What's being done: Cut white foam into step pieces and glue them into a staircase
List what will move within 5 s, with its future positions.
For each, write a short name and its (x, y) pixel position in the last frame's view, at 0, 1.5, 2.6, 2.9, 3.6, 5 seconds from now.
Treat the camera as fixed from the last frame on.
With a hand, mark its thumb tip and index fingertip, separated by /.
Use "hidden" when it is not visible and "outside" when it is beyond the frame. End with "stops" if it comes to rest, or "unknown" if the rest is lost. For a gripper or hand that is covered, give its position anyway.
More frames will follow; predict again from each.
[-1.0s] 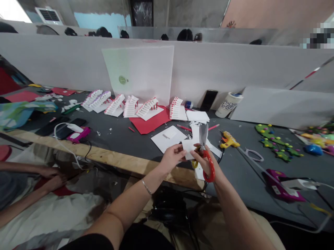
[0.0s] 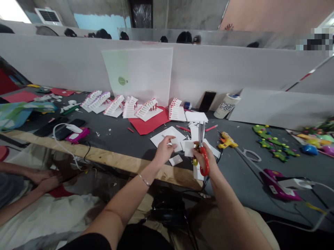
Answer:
red-handled scissors: (202, 149) (203, 150) (209, 151) (202, 156) (203, 158) (204, 157)
small white foam template piece: (189, 149) (189, 145) (183, 143) (184, 143) (187, 142) (182, 143)
white foam step piece: (174, 142) (169, 134) stops
left hand: (176, 146)/(175, 138) (191, 146)/(188, 147) (185, 144)/(182, 136) (184, 145)/(183, 135) (189, 151)/(183, 135) (183, 143)/(182, 142)
right hand: (190, 148)/(194, 145) (193, 148)/(196, 142) (197, 143)/(200, 138) (189, 147)/(192, 140) (191, 148)/(193, 140) (195, 146)/(193, 145)

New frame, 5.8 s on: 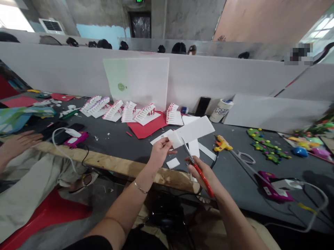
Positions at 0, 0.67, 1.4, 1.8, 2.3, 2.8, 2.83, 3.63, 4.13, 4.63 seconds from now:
red-handled scissors: (194, 164) (194, 165) (192, 165) (191, 166) (191, 166) (188, 164) (188, 164) (189, 161) (187, 161) (196, 154)
long white foam strip: (194, 131) (196, 135) (195, 136) (194, 136) (194, 136) (193, 135) (193, 134) (193, 136) (191, 136) (184, 142)
small white foam template piece: (175, 140) (177, 143) (176, 144) (176, 144) (176, 144) (175, 143) (175, 142) (176, 144) (174, 144) (162, 143)
left hand: (175, 140)/(175, 138) (177, 144)/(178, 142) (177, 146)/(179, 144) (178, 146)/(179, 145) (177, 145)/(178, 144) (176, 144)/(177, 144) (176, 144)/(177, 144) (178, 145)/(179, 146) (176, 145)/(176, 146) (164, 143)/(163, 137)
right hand: (186, 166)/(185, 163) (185, 167)/(185, 164) (185, 165)/(187, 170) (183, 166)/(184, 167) (183, 165)/(184, 168) (181, 163)/(183, 167) (181, 163)/(182, 167) (181, 160)/(182, 165) (179, 160)/(183, 166) (191, 148)/(187, 155)

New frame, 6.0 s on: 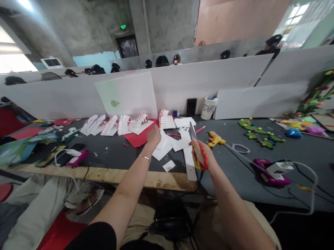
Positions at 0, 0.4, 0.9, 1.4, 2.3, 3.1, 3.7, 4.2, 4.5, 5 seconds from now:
red-handled scissors: (198, 145) (199, 146) (199, 146) (194, 150) hidden (202, 151) (198, 154) (195, 153) stops
long white foam strip: (178, 144) (178, 144) (182, 136) (185, 138) (188, 142) (186, 144) (186, 142) stops
left hand: (159, 130)/(159, 129) (174, 144)/(174, 146) (173, 141)/(173, 142) (172, 146)/(173, 145) (172, 149)/(176, 152) (171, 148)/(175, 146) (172, 148)/(176, 148) (177, 151)/(178, 149) stops
right hand: (191, 139)/(189, 146) (192, 140)/(190, 147) (185, 145)/(193, 141) (182, 148)/(187, 144) unknown

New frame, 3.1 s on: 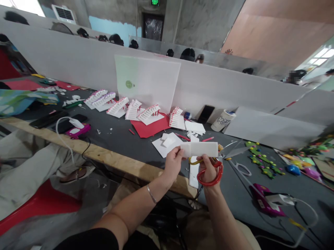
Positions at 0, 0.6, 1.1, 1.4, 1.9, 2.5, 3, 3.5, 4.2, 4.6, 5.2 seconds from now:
red-handled scissors: (216, 162) (212, 163) (208, 162) (206, 161) (206, 163) (191, 165) (191, 165) (191, 166) (189, 166) (188, 166) (190, 165)
long white foam strip: (201, 149) (202, 148) (201, 146) (201, 146) (202, 146) (181, 132) (189, 138) (189, 139) (190, 139) (189, 139) (192, 141)
small white foam template piece: (186, 149) (187, 150) (191, 151) (190, 151) (190, 150) (169, 138) (177, 143) (176, 143) (177, 144) (176, 144) (179, 146)
left hand: (185, 149)/(187, 148) (186, 149)/(188, 150) (192, 154)/(192, 153) (192, 154)/(192, 154) (190, 153)/(192, 153) (170, 139)/(170, 140) (177, 144)/(178, 145) (177, 145)/(178, 147) (179, 144)/(179, 148) (178, 144)/(177, 148) (181, 145)/(180, 150)
right hand: (204, 155)/(204, 154) (199, 155)/(200, 151) (196, 156)/(197, 155) (195, 156)/(196, 154) (194, 155)/(195, 154) (184, 166)/(183, 162) (182, 165)/(181, 165) (183, 166)/(184, 168) (182, 164)/(183, 167) (181, 164)/(182, 168) (183, 163)/(186, 168)

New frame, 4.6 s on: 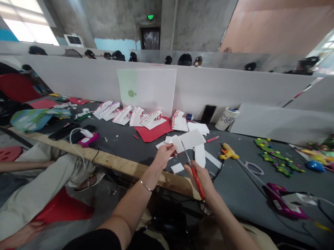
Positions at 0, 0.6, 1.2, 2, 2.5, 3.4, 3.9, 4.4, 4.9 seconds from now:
red-handled scissors: (192, 167) (194, 166) (193, 164) (203, 157) (215, 154) (198, 157) (197, 159) (204, 158) (211, 158)
long white foam strip: (190, 140) (193, 141) (191, 146) (189, 151) (190, 150) (188, 152) (188, 154) (188, 153) (194, 154)
small white foam template piece: (178, 145) (181, 147) (181, 149) (167, 148) hidden hidden hidden (179, 153) (184, 156)
white foam step piece: hidden hidden (180, 148) (166, 147) (160, 141) stops
left hand: (180, 146)/(179, 149) (182, 146)/(183, 151) (183, 150)/(182, 154) (169, 147)/(169, 145) (188, 150)/(188, 144) (181, 149)/(182, 148) (185, 154)/(183, 147) (182, 152)/(180, 148) (186, 154)/(182, 144)
right hand: (185, 165)/(187, 169) (186, 164)/(190, 169) (185, 160)/(189, 167) (190, 154)/(197, 153) (203, 150)/(208, 149) (188, 156)/(192, 152) (190, 159)/(191, 153) (194, 156)/(198, 152) (196, 157)/(202, 151)

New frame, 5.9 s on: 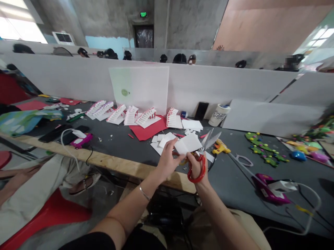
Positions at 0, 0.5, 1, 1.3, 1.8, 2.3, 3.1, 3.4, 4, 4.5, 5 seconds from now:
red-handled scissors: (201, 156) (198, 157) (198, 158) (199, 156) (201, 155) (213, 149) (211, 150) (211, 150) (201, 154) (192, 154) (184, 161)
long white foam strip: (189, 143) (188, 145) (188, 145) (189, 144) (190, 144) (190, 146) (188, 145) (187, 144) (189, 145) (170, 134) (175, 137)
small white foam template piece: (181, 147) (179, 149) (179, 149) (180, 149) (182, 150) (183, 150) (181, 147) (180, 146) (183, 147) (164, 138) (169, 141)
left hand: (184, 155)/(179, 138) (181, 157)/(179, 140) (181, 158)/(178, 139) (185, 159)/(177, 138) (182, 153)/(185, 152) (179, 154)/(183, 152) (178, 151)/(183, 149) (179, 148)/(182, 147) (180, 152)/(183, 148) (166, 140)/(164, 143) (170, 143)/(168, 145)
right hand: (187, 153)/(191, 148) (185, 154)/(191, 146) (184, 153)/(191, 146) (186, 152)/(191, 146) (187, 153)/(189, 147) (199, 148)/(205, 143) (197, 148)/(203, 146) (197, 149)/(203, 146) (189, 150)/(190, 145) (185, 154)/(184, 152) (176, 162)/(176, 162)

